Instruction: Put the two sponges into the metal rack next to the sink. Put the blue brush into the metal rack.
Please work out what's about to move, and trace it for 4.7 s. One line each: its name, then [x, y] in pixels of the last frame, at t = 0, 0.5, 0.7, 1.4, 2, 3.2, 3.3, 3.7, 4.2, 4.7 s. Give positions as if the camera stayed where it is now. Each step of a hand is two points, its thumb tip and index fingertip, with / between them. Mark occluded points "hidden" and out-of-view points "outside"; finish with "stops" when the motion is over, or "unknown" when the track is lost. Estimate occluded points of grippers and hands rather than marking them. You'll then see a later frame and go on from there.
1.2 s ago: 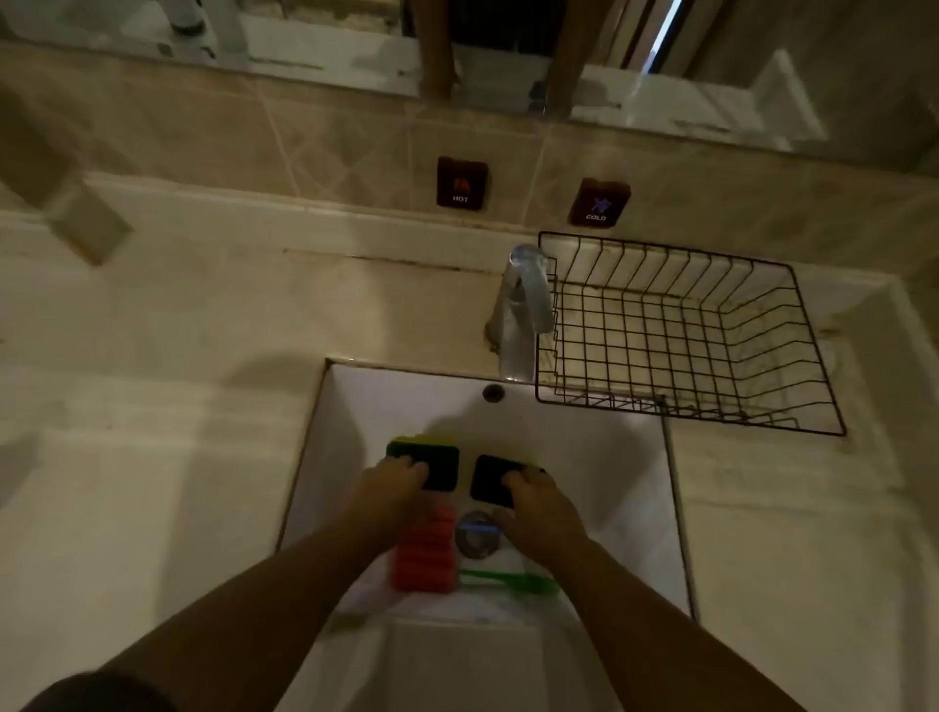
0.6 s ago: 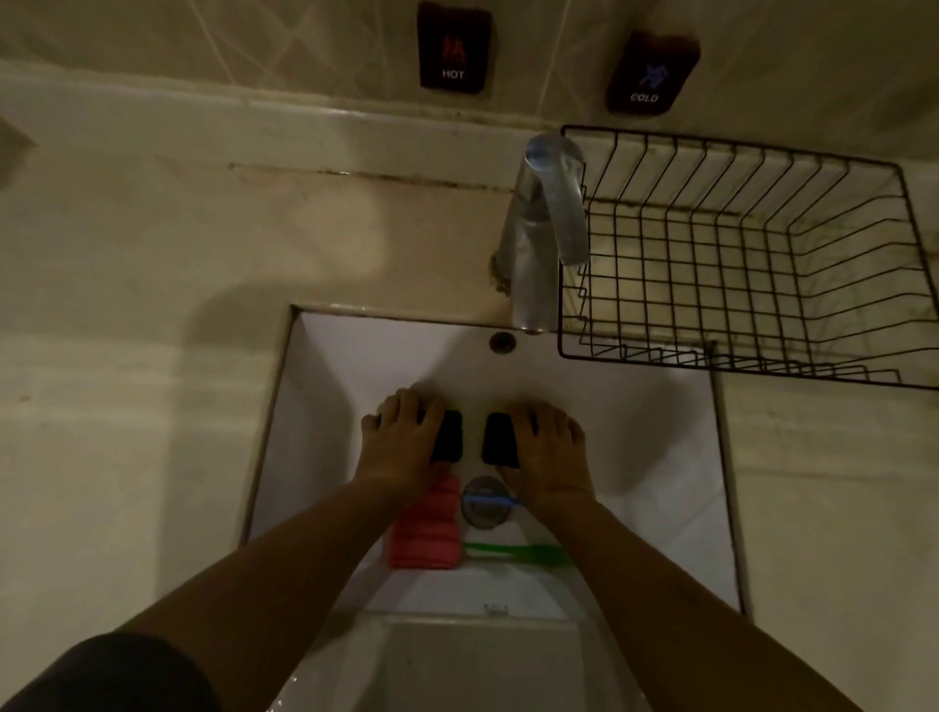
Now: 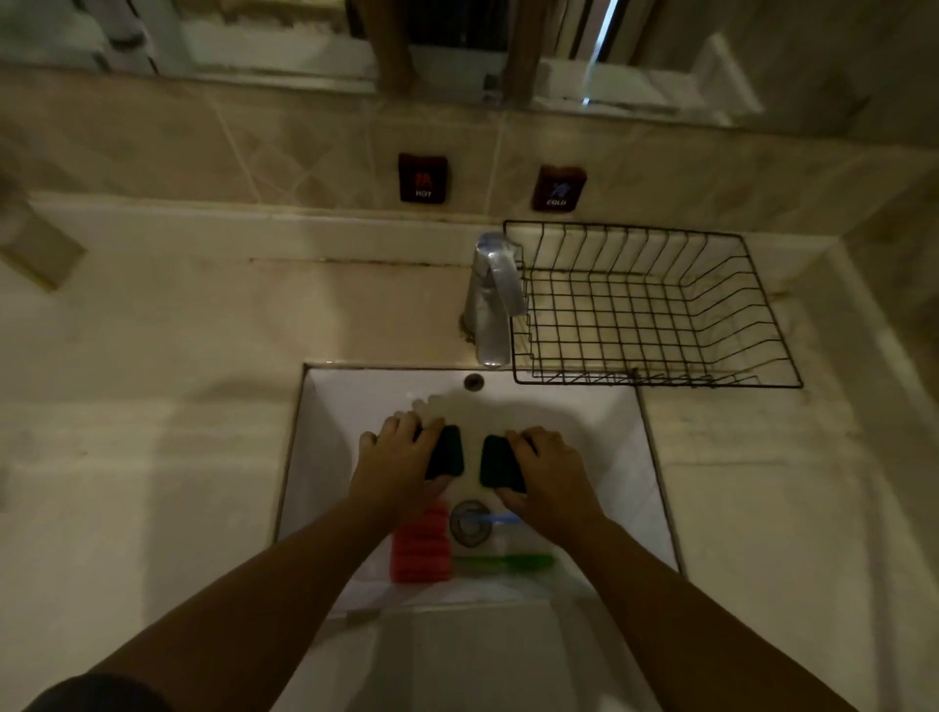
green and yellow sponge: [430, 451] [475, 427] [548, 388] [605, 293] [573, 292] [565, 291] stops
green and yellow sponge: [514, 462] [604, 426] [653, 383] [663, 297] [633, 292] [644, 294] stops
left hand: [451, 477]/[438, 419] [495, 460]/[484, 392] [568, 424]/[557, 356] [618, 313]/[609, 265] [587, 311]/[578, 268] [604, 323]/[596, 286] [607, 338]/[596, 303] [527, 456]/[516, 419] [462, 534]/[453, 513] [470, 544]/[470, 553]
right hand: [494, 488]/[508, 433] [581, 456]/[601, 379] [631, 410]/[646, 339] [653, 320]/[652, 274] [627, 316]/[629, 277] [635, 326]/[639, 318] [641, 334]/[644, 332] [602, 436]/[604, 416] [540, 520]/[545, 505] [544, 529]/[549, 527]

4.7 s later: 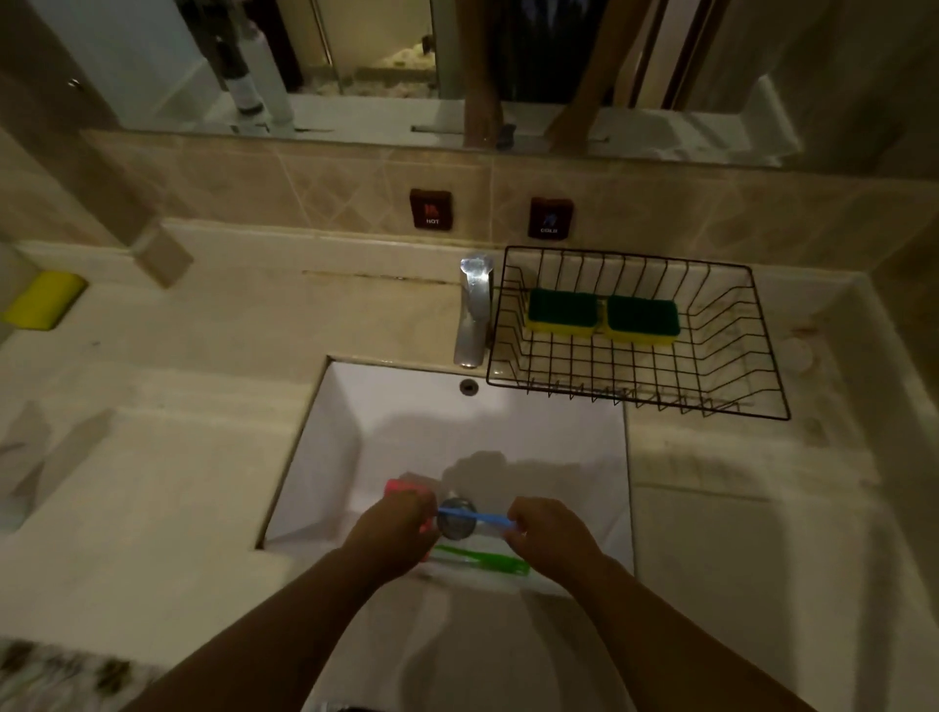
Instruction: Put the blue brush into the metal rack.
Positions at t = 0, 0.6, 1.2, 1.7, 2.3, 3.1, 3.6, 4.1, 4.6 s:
blue-handled brush with red foam head: [456, 511] [452, 511] [449, 514] [455, 483] [473, 416] [603, 356] [592, 330] [586, 352] [585, 355]
green-handled brush with red foam head: [455, 553] [448, 548] [440, 554] [437, 531] [453, 471] [588, 410] [604, 365] [595, 379] [589, 390]
left hand: [430, 522]/[428, 530] [462, 541]/[466, 521] [461, 549]/[466, 532] [468, 535]/[457, 525] [489, 482]/[478, 471] [630, 409]/[604, 411] [645, 352]/[634, 352] [633, 366]/[639, 361] [621, 379]/[619, 373]
right hand: [506, 526]/[513, 526] [492, 526]/[495, 512] [480, 519]/[483, 514] [485, 498]/[494, 496] [504, 431]/[514, 439] [638, 363]/[648, 367] [626, 334]/[633, 334] [618, 356]/[620, 355] [613, 354]/[614, 354]

